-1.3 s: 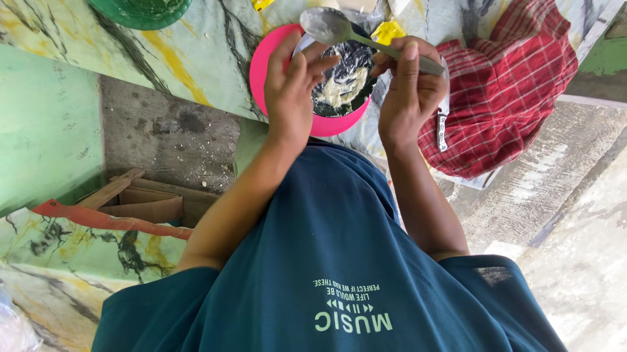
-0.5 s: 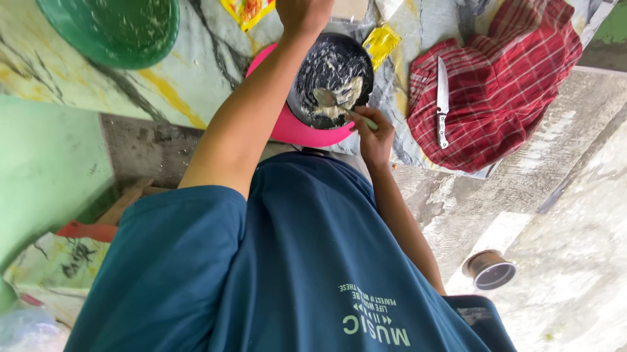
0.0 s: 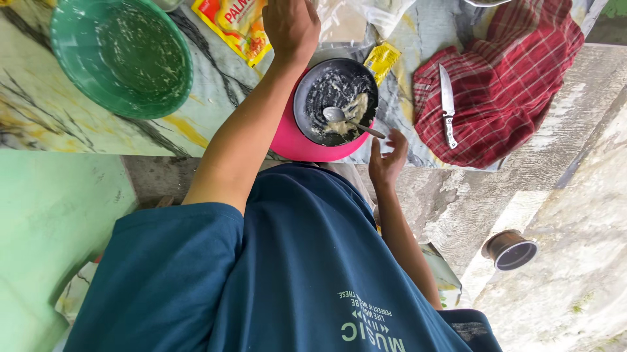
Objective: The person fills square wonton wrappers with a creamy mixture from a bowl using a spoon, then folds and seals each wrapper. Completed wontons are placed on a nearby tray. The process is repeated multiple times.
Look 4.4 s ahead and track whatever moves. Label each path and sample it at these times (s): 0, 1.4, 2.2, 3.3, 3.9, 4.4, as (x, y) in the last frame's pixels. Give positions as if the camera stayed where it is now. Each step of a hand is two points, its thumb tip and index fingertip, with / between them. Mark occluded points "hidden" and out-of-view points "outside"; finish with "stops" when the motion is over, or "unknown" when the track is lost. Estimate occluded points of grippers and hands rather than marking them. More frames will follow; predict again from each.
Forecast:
pale wonton wrapper: hidden (222, 143) (239, 167) (239, 165) outside outside
left hand: outside (219, 122)/(236, 116) (243, 133)/(252, 137) (229, 151)/(250, 131) outside outside
right hand: (375, 138)/(392, 128) (239, 166)/(242, 150) (243, 165)/(242, 159) (260, 158)/(244, 155) (278, 139)/(263, 134) (293, 146)/(280, 139)

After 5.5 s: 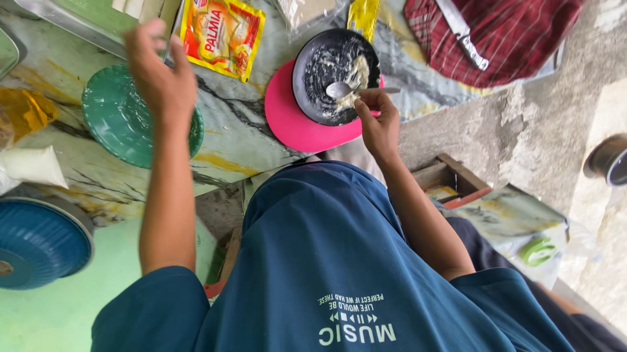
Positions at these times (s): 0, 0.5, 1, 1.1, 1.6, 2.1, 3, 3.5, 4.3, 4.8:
metal spoon: (362, 91) (344, 103) (344, 103) (344, 103) (344, 103) (344, 103) (357, 92) (387, 111) (397, 104) (380, 96)
pale wonton wrapper: hidden hidden hidden hidden hidden (252, 49) (301, 103) (318, 92) (329, 106) (330, 115)
left hand: (177, 41)/(162, 27) (269, 37)/(249, 34) unknown
right hand: (360, 103)/(363, 93) (361, 112)/(369, 91) (370, 124)/(380, 108) (369, 121)/(379, 107) (369, 107)/(381, 100) (370, 100)/(383, 75) (372, 93)/(363, 89) (415, 113)/(403, 108) (425, 105)/(412, 102) (421, 96)/(403, 90)

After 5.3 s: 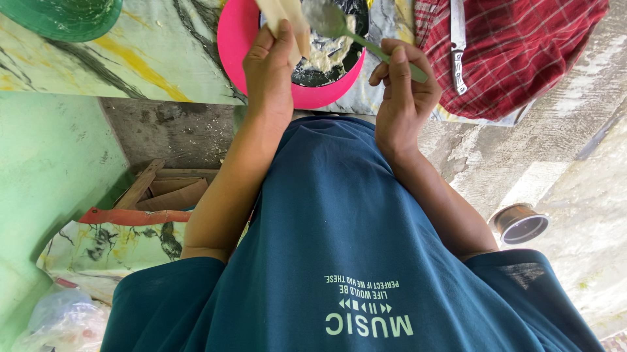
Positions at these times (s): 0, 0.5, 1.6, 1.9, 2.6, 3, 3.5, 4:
metal spoon: (364, 43) (353, 65) (380, 36) (385, 21) (365, 30) (400, 30) (383, 31) (364, 37)
pale wonton wrapper: (286, 22) (266, 45) (307, 45) (311, 45) (294, 23) (289, 16) (314, 32) (310, 23)
left hand: (283, 26)/(294, 18) (291, 52)/(263, 29) (298, 34)/(309, 33) (302, 38)/(312, 34) (270, 16)/(280, 1) (275, 25)/(283, 8) (301, 34)/(314, 25) (288, 29)/(302, 16)
right hand: (404, 56)/(388, 48) (369, 70)/(364, 62) (429, 37)/(410, 33) (436, 27)/(414, 22) (412, 45)/(394, 35) (447, 52)/(431, 42) (434, 52)/(417, 41) (417, 55)/(400, 46)

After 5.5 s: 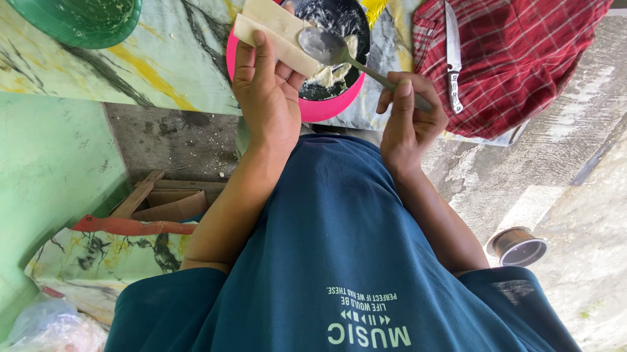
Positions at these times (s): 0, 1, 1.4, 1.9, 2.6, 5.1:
metal spoon: (361, 66) (338, 67) (338, 71) (338, 77) hidden (353, 103)
pale wonton wrapper: (280, 36) (286, 58) (309, 72) (298, 77) (306, 74) hidden
left hand: (257, 41)/(264, 17) (248, 58)/(270, 44) (281, 66)/(299, 57) (283, 62)/(297, 51) (296, 60)/(311, 46) unknown
right hand: (410, 86)/(394, 80) (348, 79)/(347, 73) (344, 82)/(333, 72) (325, 104)/(320, 80) (320, 91)/(320, 90) outside

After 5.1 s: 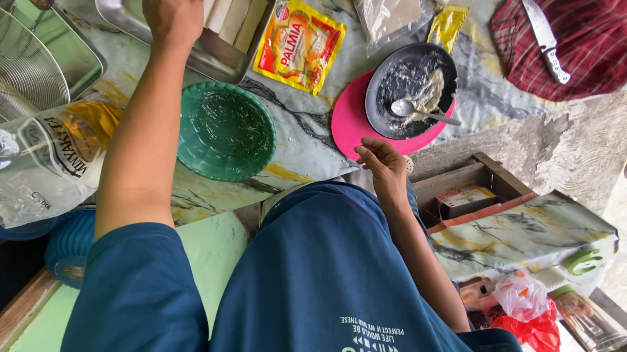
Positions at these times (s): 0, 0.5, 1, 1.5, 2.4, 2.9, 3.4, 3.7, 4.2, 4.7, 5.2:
metal spoon: (425, 114) (425, 114) (425, 114) (425, 114) hidden hidden hidden hidden (377, 92) (368, 100) (392, 80)
pale wonton wrapper: hidden hidden hidden (354, 44) (389, 186) (378, 189) (380, 186) (381, 177) (350, 186) (354, 193) (352, 194)
right hand: (363, 148)/(362, 140) (382, 151)/(380, 144) (424, 143)/(419, 135) (447, 141)/(443, 132) (403, 211)/(401, 204) (397, 209)/(388, 201) (400, 195)/(392, 191) (402, 177)/(396, 168) (410, 157)/(421, 125) (390, 175)/(406, 160) (414, 149)/(409, 145)

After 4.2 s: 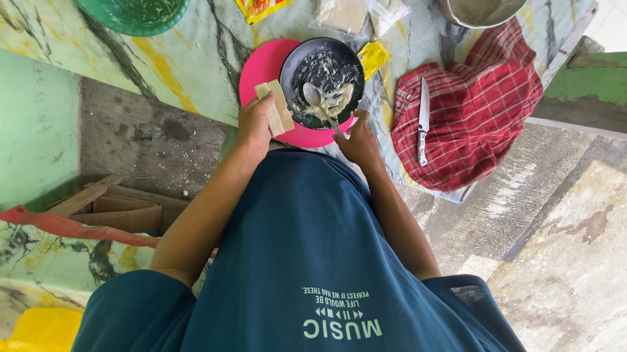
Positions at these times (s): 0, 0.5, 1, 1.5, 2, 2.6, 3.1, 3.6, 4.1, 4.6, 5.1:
metal spoon: (324, 111) (314, 113) (342, 106) (343, 100) (368, 106) (382, 84) (379, 87) (361, 91) (382, 63) (369, 91) (383, 78)
pale wonton wrapper: (275, 108) (276, 113) (273, 113) (278, 110) (306, 105) (326, 93) (303, 65) (295, 61) (332, 80) (291, 57) (299, 71)
left hand: (271, 93)/(278, 92) (279, 101)/(281, 99) (276, 102)/(278, 101) (275, 103)/(282, 101) (303, 100)/(310, 98) (324, 89)/(335, 81) (294, 64)/(303, 53) (284, 65)/(292, 51) (320, 84)/(332, 70) (273, 61)/(278, 40) (281, 72)/(290, 49)
right hand: (335, 133)/(358, 110) (309, 140)/(328, 139) (347, 114)/(344, 109) (362, 97)/(356, 95) (403, 105)/(389, 105) (427, 99)/(415, 94) (428, 112)/(418, 104) (413, 112)/(404, 104) (430, 99)/(421, 85) (417, 115)/(408, 104) (428, 107)/(419, 95)

